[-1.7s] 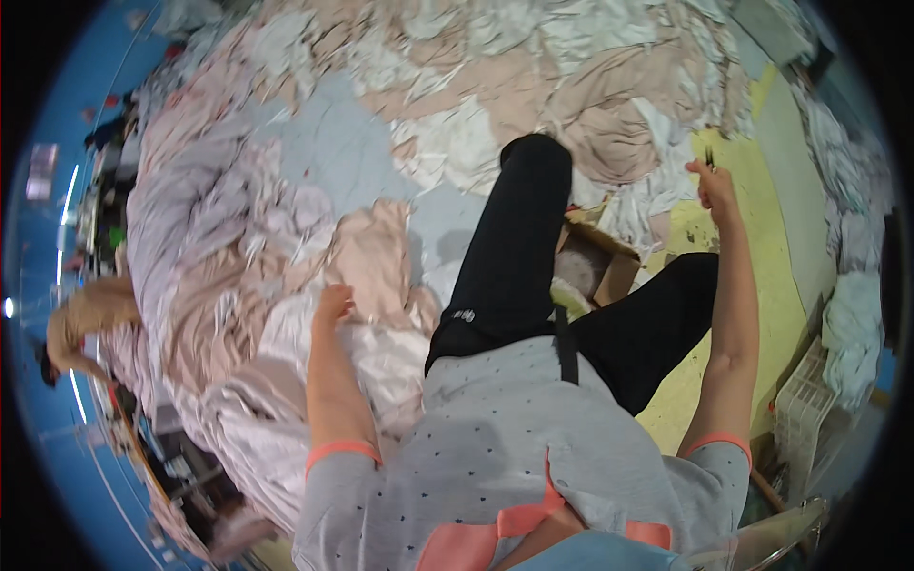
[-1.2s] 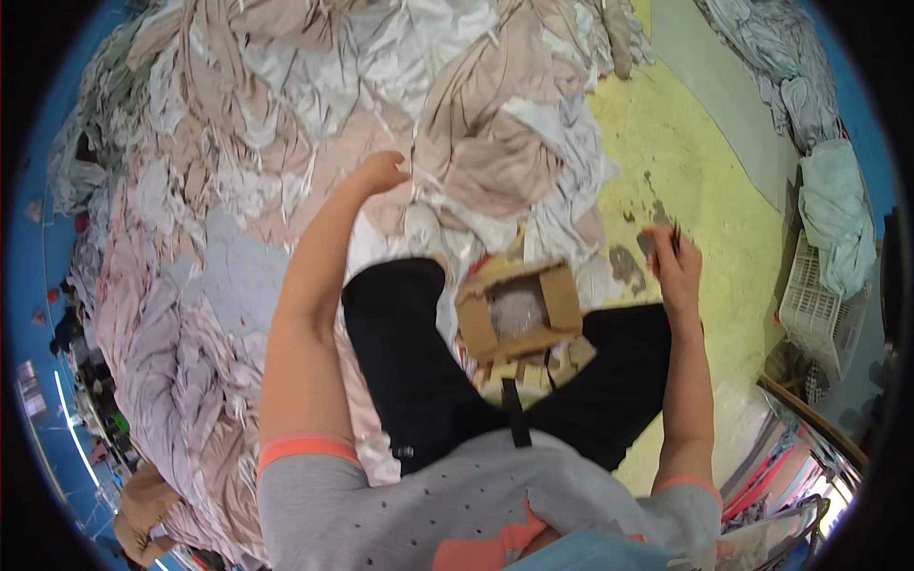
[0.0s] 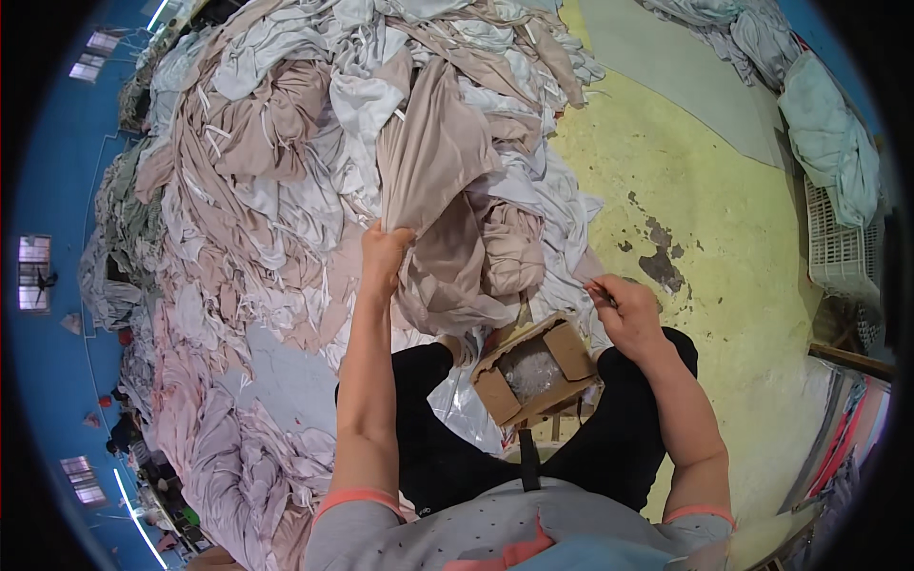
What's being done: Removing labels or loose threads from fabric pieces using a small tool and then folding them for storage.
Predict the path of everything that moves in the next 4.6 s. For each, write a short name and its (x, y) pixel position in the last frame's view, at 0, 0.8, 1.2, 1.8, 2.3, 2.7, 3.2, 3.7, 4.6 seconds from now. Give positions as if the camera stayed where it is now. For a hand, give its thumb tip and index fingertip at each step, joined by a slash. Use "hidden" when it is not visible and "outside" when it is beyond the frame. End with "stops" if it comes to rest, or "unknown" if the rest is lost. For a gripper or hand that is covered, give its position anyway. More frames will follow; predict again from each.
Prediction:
black thread snips: (603, 293) (511, 142) (457, 177) (643, 215) (692, 240) (679, 235) (597, 238) (582, 296) (545, 400)
beige and white fabric cover: (457, 214) (452, 195) (447, 210) (500, 248) (506, 220) (506, 222) (487, 208) (455, 263) (462, 198)
left hand: (413, 233)/(410, 223) (416, 235)/(391, 227) (446, 226)/(426, 199) (482, 234)/(476, 222) (570, 228)/(580, 209) (564, 203)/(564, 210) (503, 262)/(508, 275) (589, 476)/(581, 477) (461, 186)/(464, 186)
right hand: (596, 293)/(592, 286) (479, 140)/(486, 144) (435, 181)/(441, 200) (613, 218)/(606, 221) (681, 246)/(671, 243) (667, 237)/(657, 242) (569, 237)/(567, 241) (478, 307)/(483, 301) (517, 404)/(520, 404)

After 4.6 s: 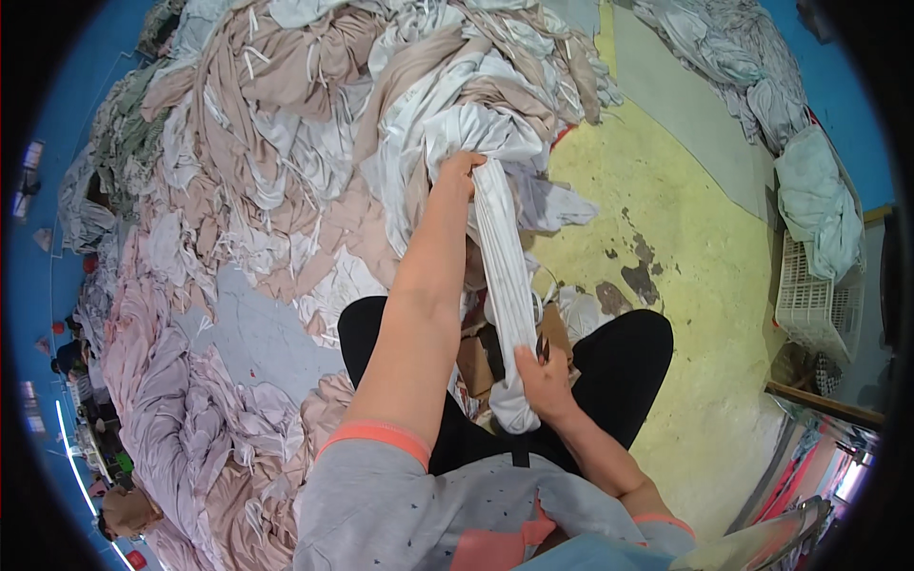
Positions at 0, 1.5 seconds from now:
beige and white fabric cover: (486, 164) (433, 231)
left hand: (485, 154)/(487, 157) (486, 302)/(475, 292)
right hand: (517, 350)/(518, 354) (440, 240)/(450, 242)

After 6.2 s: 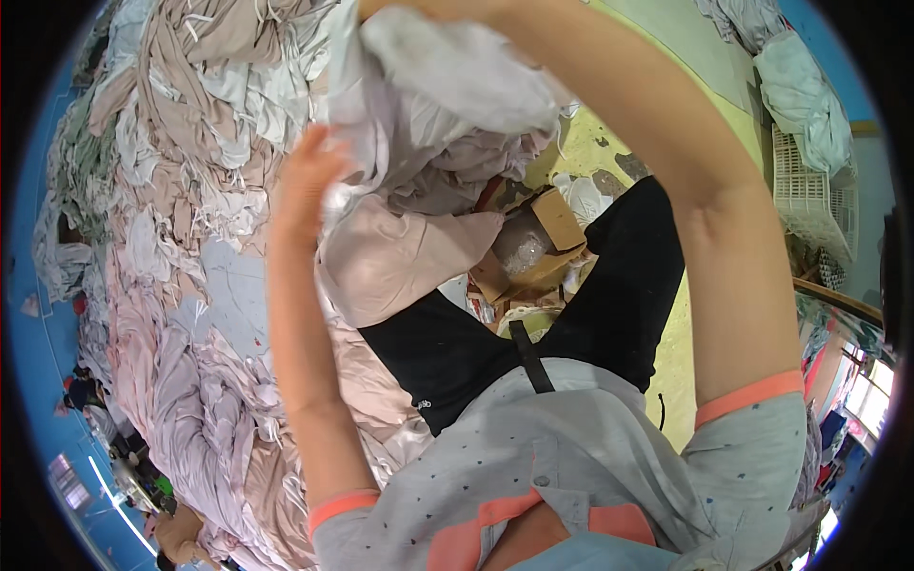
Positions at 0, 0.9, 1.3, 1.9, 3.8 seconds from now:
black thread snips: hidden (471, 152) (433, 190) (290, 388) (428, 169)
beige and white fabric cover: (428, 128) (396, 165) (387, 164) (444, 188) (402, 152)
left hand: (308, 171)/(303, 154) (298, 183)/(325, 175) (284, 206)/(309, 195) (361, 294)/(387, 275) (402, 197)/(389, 188)
right hand: (346, 39)/(336, 26) (449, 161)/(449, 150) (395, 219)/(391, 216) (294, 393)/(297, 385) (414, 177)/(417, 181)

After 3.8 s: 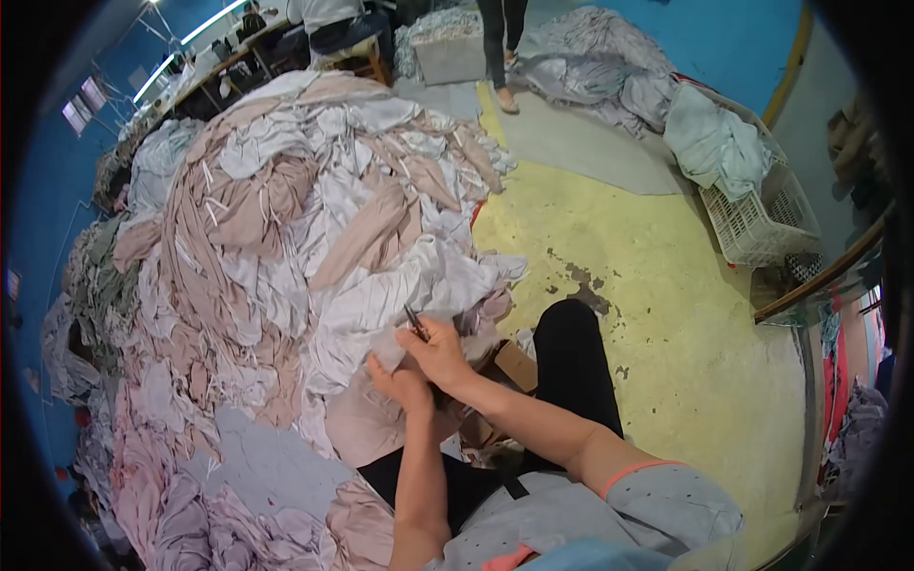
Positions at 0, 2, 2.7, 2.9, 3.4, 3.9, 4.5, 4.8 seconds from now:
black thread snips: (417, 324) hidden hidden (473, 464) (469, 458) (467, 462) stops
beige and white fabric cover: (400, 314) (404, 297) (436, 424) (441, 411) (438, 422) (445, 430) stops
left hand: (403, 348)/(394, 342) (188, 392)/(183, 372) (355, 495)/(347, 487) (358, 495)/(348, 488) (441, 468)/(461, 470) stops
right hand: (407, 330)/(411, 334) (746, 135)/(738, 127) (570, 382)/(560, 372) (473, 466)/(457, 445) (467, 460)/(460, 454) (476, 465)/(462, 451) stops

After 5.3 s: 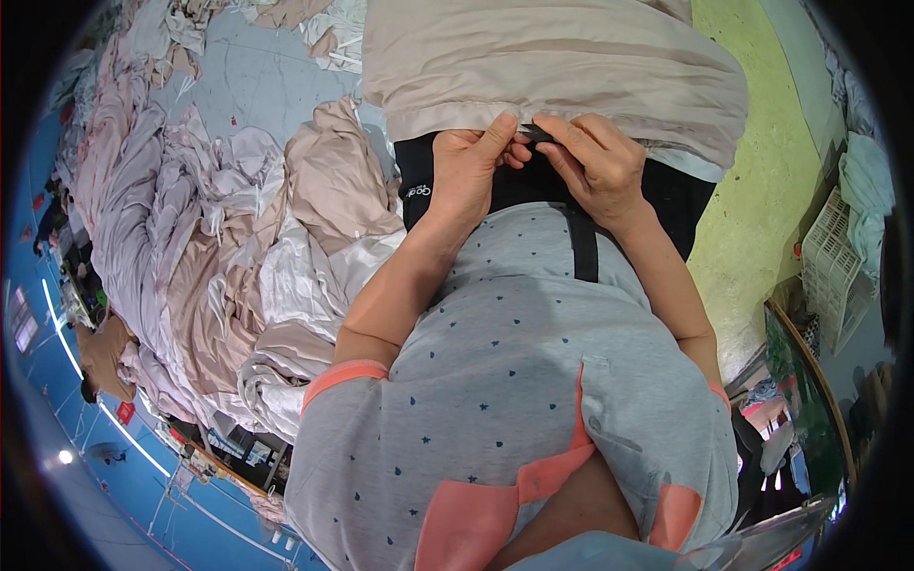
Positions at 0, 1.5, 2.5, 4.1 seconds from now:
black thread snips: (537, 133) (533, 135) (542, 122) (551, 95)
beige and white fabric cover: (551, 69) (550, 66) (556, 53) (566, 32)
left hand: (507, 116)/(519, 133) (508, 116)/(523, 136) (501, 113)/(514, 130) (517, 77)/(520, 90)
right hand: (549, 145)/(545, 120) (551, 144)/(545, 124) (538, 128)/(536, 102) (555, 103)/(557, 87)

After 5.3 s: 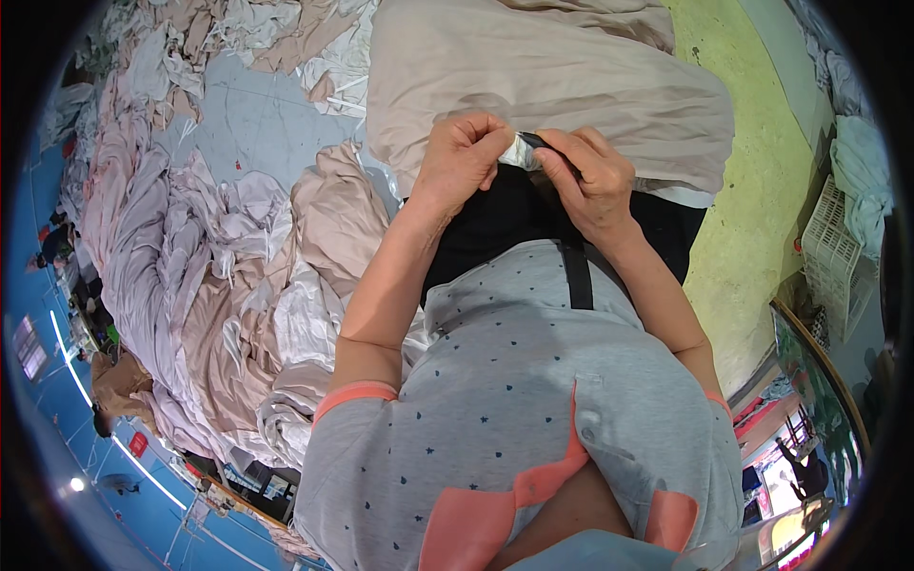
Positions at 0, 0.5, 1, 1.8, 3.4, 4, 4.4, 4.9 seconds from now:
black thread snips: (538, 143) (537, 144) (554, 141) (579, 138) (709, 58) (571, 26) (560, 37) (578, 34)
beige and white fabric cover: (550, 83) (548, 84) (545, 85) (550, 81) (716, 114) (564, 56) (534, 45) (535, 47)
left hand: (512, 130)/(516, 144) (514, 131)/(516, 145) (514, 133)/(515, 146) (499, 125)/(501, 136) (132, 198)/(99, 209) (364, 79)/(366, 87) (424, 81)/(418, 65) (491, 77)/(477, 48)

